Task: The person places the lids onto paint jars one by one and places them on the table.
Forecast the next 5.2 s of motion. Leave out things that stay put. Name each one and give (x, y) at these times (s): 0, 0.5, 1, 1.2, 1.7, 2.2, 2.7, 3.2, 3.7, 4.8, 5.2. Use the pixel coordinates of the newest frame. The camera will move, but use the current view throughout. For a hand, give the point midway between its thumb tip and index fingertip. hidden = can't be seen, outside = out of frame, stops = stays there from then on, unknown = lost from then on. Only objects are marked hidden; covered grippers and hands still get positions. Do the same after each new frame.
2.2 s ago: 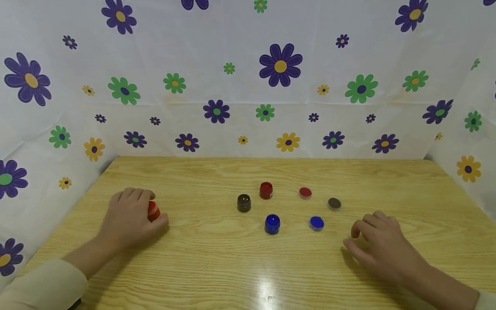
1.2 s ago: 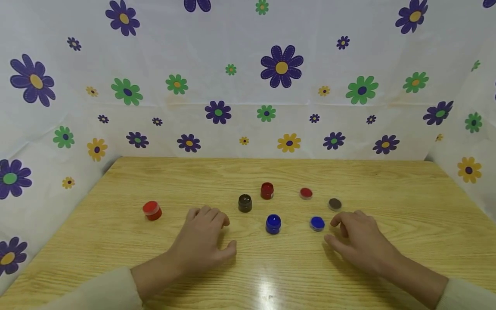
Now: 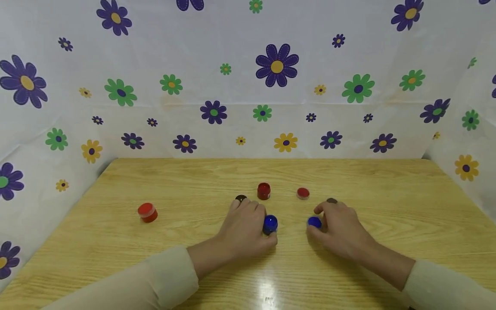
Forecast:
blue paint jar: (270, 225) (269, 227) (266, 243) (274, 246) (277, 247) (278, 244) (279, 246) (282, 245) (283, 249) stops
blue jar lid: (314, 222) (314, 227) (308, 244) (304, 238) (292, 241) (289, 239) (287, 241) (285, 243) stops
left hand: (259, 223) (258, 225) (257, 242) (264, 245) (263, 244) (267, 241) (270, 242) stops
right hand: (300, 215) (300, 223) (293, 240) (289, 236) (280, 235) (276, 235) (275, 237) (273, 238) (272, 242) stops

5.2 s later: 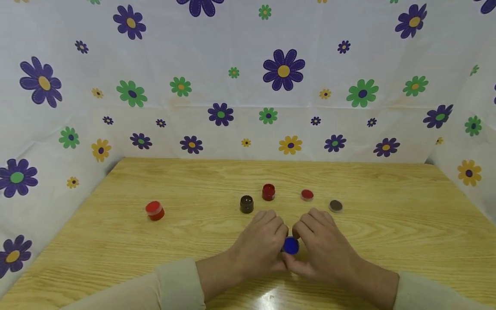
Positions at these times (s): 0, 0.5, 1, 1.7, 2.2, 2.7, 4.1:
blue jar lid: (291, 245) (286, 236) (288, 238) (290, 239) (289, 239) (288, 238) (291, 244)

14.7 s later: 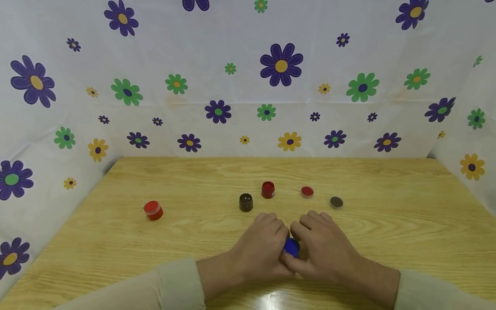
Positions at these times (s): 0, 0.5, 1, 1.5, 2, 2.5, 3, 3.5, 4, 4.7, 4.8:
blue paint jar: (291, 249) (290, 248) (289, 250) (287, 250) (282, 250) (263, 244) (247, 239) (231, 233) (209, 226) (185, 212) (184, 210)
blue jar lid: (292, 247) (291, 246) (290, 249) (288, 247) (284, 246) (264, 241) (247, 235) (231, 230) (210, 222) (185, 209) (183, 207)
left hand: (281, 248) (279, 244) (279, 249) (275, 249) (270, 247) (254, 239) (240, 234) (225, 228) (206, 219) (183, 206) (183, 205)
right hand: (280, 243) (278, 242) (279, 244) (277, 244) (278, 243) (280, 244) (292, 242) (308, 237) (325, 229) (337, 222) (335, 219)

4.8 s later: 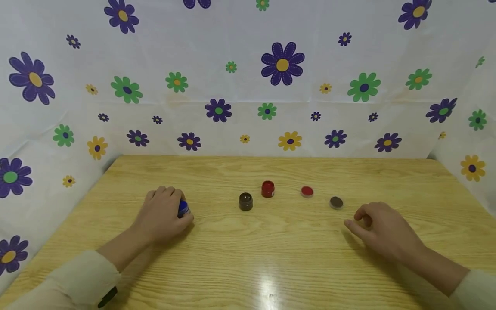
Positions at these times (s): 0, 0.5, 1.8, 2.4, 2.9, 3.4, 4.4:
dark brown paint jar: (246, 201) (246, 201) (246, 201) (254, 206) (263, 222) (274, 232) (277, 225)
dark brown jar lid: (336, 202) (336, 202) (335, 204) (334, 207) (319, 219) (299, 232) (290, 224)
left hand: (182, 204) (204, 200) (240, 205) (247, 210) (255, 223) (264, 231) (267, 224)
right hand: (335, 219) (325, 204) (324, 202) (321, 207) (306, 218) (288, 230) (280, 220)

